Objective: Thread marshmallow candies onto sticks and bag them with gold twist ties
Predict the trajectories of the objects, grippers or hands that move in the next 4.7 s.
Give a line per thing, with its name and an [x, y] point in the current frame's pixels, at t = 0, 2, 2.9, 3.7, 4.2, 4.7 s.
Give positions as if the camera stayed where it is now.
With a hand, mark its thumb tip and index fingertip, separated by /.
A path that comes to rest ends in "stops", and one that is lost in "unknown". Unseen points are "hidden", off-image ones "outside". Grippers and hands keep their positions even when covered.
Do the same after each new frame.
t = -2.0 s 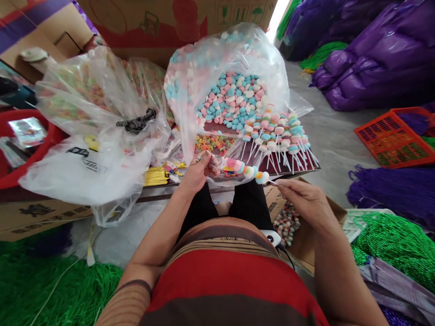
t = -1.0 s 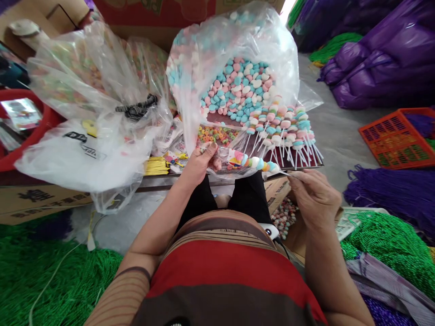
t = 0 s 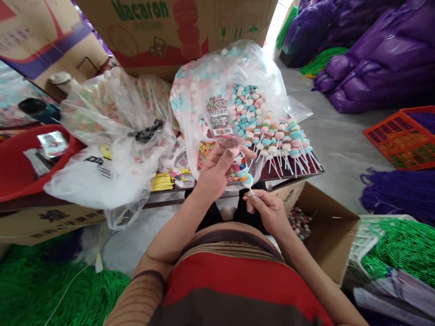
pastel marshmallow skewer with orange rings: [241, 170] [227, 164] [219, 160] [222, 153] [239, 175] [241, 165]
clear printed candy sleeve: [226, 138] [224, 158] [217, 157] [222, 152] [239, 174] [241, 164]
left hand: [239, 145]/[238, 145] [214, 160]/[227, 146] [242, 178]/[229, 190] [239, 170]/[245, 169] [243, 197]/[238, 212] [239, 182]/[234, 189]
right hand: [250, 195]/[244, 198] [239, 190]/[236, 198] [239, 181]/[234, 171] [231, 187]/[226, 192] [253, 180]/[232, 170] [229, 170]/[231, 165]

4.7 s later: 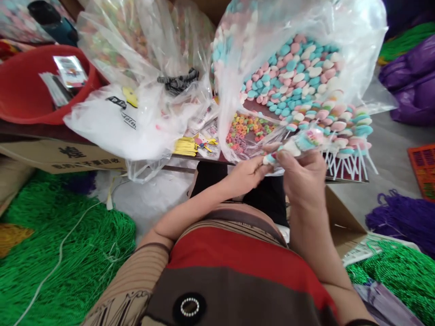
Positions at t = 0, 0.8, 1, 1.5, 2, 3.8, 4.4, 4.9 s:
pastel marshmallow skewer with orange rings: [296, 147] [197, 111] [201, 112] [204, 113] [234, 120] [252, 121] [252, 121] [254, 117]
clear printed candy sleeve: [298, 145] [197, 108] [201, 109] [205, 111] [235, 118] [254, 118] [254, 117] [256, 113]
gold twist tie: hidden hidden [214, 141] [227, 139] [229, 137] [236, 140] [239, 139] [242, 139]
left hand: [286, 166]/[270, 172] [197, 120]/[199, 137] [202, 122]/[203, 137] [203, 124]/[204, 138] [234, 138]/[230, 144] [239, 134]/[234, 148] [242, 133]/[237, 147] [241, 132]/[240, 146]
right hand: [281, 149]/[278, 143] [216, 142]/[214, 144] [219, 142]/[219, 144] [232, 137]/[231, 143] [242, 146]/[241, 149] [240, 140]/[240, 149] [242, 142]/[238, 141] [247, 140]/[245, 146]

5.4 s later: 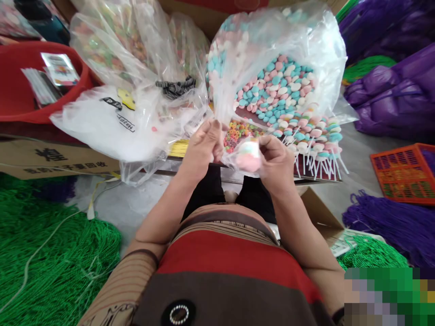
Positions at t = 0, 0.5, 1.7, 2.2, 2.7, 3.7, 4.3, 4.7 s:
pastel marshmallow skewer with orange rings: [249, 156] [240, 140] [303, 224] hidden hidden hidden hidden hidden
clear printed candy sleeve: [246, 158] [240, 135] [303, 227] hidden hidden hidden hidden hidden
gold twist tie: [238, 154] [239, 168] [303, 212] hidden hidden hidden hidden hidden
clear printed candy sleeve: hidden hidden hidden [205, 143] [210, 142] [250, 160] [248, 162] [256, 158]
left hand: [220, 121]/[231, 134] [213, 118]/[247, 162] [205, 136]/[205, 136] [198, 133]/[200, 134] [206, 136]/[208, 139] [246, 156]/[238, 154] [249, 153]/[236, 167] [254, 156]/[245, 165]
right hand: [245, 145]/[251, 150] [247, 158]/[245, 163] [302, 209]/[302, 213] [281, 201]/[286, 195] [266, 183]/[259, 180] [260, 162]/[260, 170] [257, 157]/[257, 168] [262, 156]/[259, 163]

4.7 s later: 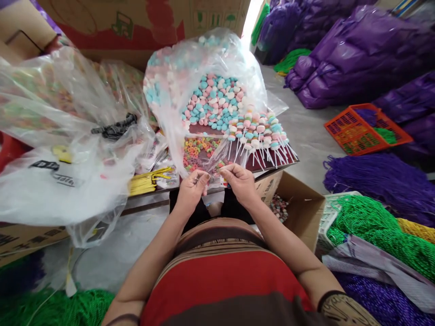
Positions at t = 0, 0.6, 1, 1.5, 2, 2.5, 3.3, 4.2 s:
pastel marshmallow skewer with green ring: hidden hidden [277, 130] [290, 120] [250, 165] [239, 174] [235, 177] [221, 177]
clear printed candy sleeve: [214, 172] [214, 168] [205, 164] [203, 164] [204, 165] [206, 171] [212, 174] [202, 163]
left hand: [209, 172]/[208, 181] [191, 154]/[193, 171] [188, 148]/[193, 171] [189, 152]/[195, 173] [189, 150]/[195, 173] [194, 156]/[199, 175] [181, 156]/[214, 165] [204, 156]/[215, 161]
right hand: [217, 169]/[219, 175] [277, 136]/[278, 141] [281, 137]/[282, 130] [295, 139]/[288, 142] [275, 180]/[271, 175] [270, 184]/[266, 179] [260, 184]/[257, 195] [235, 192]/[230, 193]

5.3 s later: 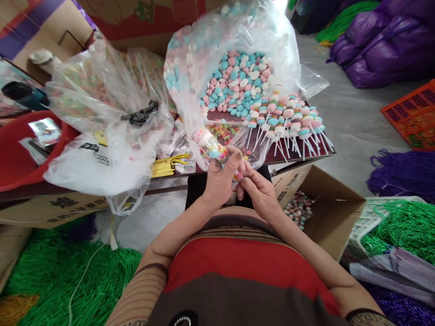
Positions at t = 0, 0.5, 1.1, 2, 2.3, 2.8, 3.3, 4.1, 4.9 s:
pastel marshmallow skewer with green ring: [219, 152] [239, 132] [233, 136] [258, 173] [247, 156] [201, 144] [156, 141] [156, 133] [161, 127]
clear printed candy sleeve: [217, 150] [238, 133] [231, 136] [259, 170] [248, 155] [201, 142] [155, 139] [155, 132] [161, 125]
right hand: [242, 177]/[235, 180] [247, 171]/[241, 177] [245, 171]/[240, 180] [265, 179]/[246, 158] [233, 156]/[240, 152] [187, 149]/[191, 146] [196, 155]/[198, 158] [197, 155]/[198, 158] [195, 155]/[193, 156]

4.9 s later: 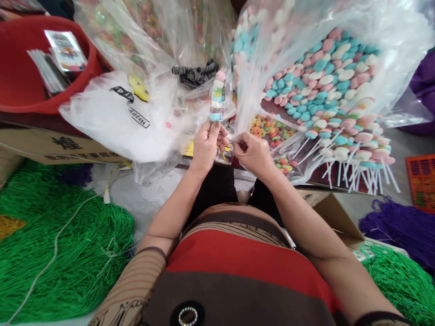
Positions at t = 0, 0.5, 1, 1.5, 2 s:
pastel marshmallow skewer with green ring: [218, 98] [225, 103] [257, 117] [275, 124] [287, 134]
clear printed candy sleeve: [219, 95] [225, 100] [258, 114] [277, 121] [290, 131]
gold twist tie: [230, 140] [234, 136] [243, 139] [257, 149] [268, 157]
left hand: [219, 113]/[222, 129] [229, 118]/[231, 133] [251, 138]/[240, 151] [261, 139]/[255, 158] [272, 147]/[261, 170]
right hand: [236, 144]/[233, 145] [238, 135]/[245, 143] [251, 140]/[255, 148] [260, 145]/[261, 155] [269, 155]/[264, 156]

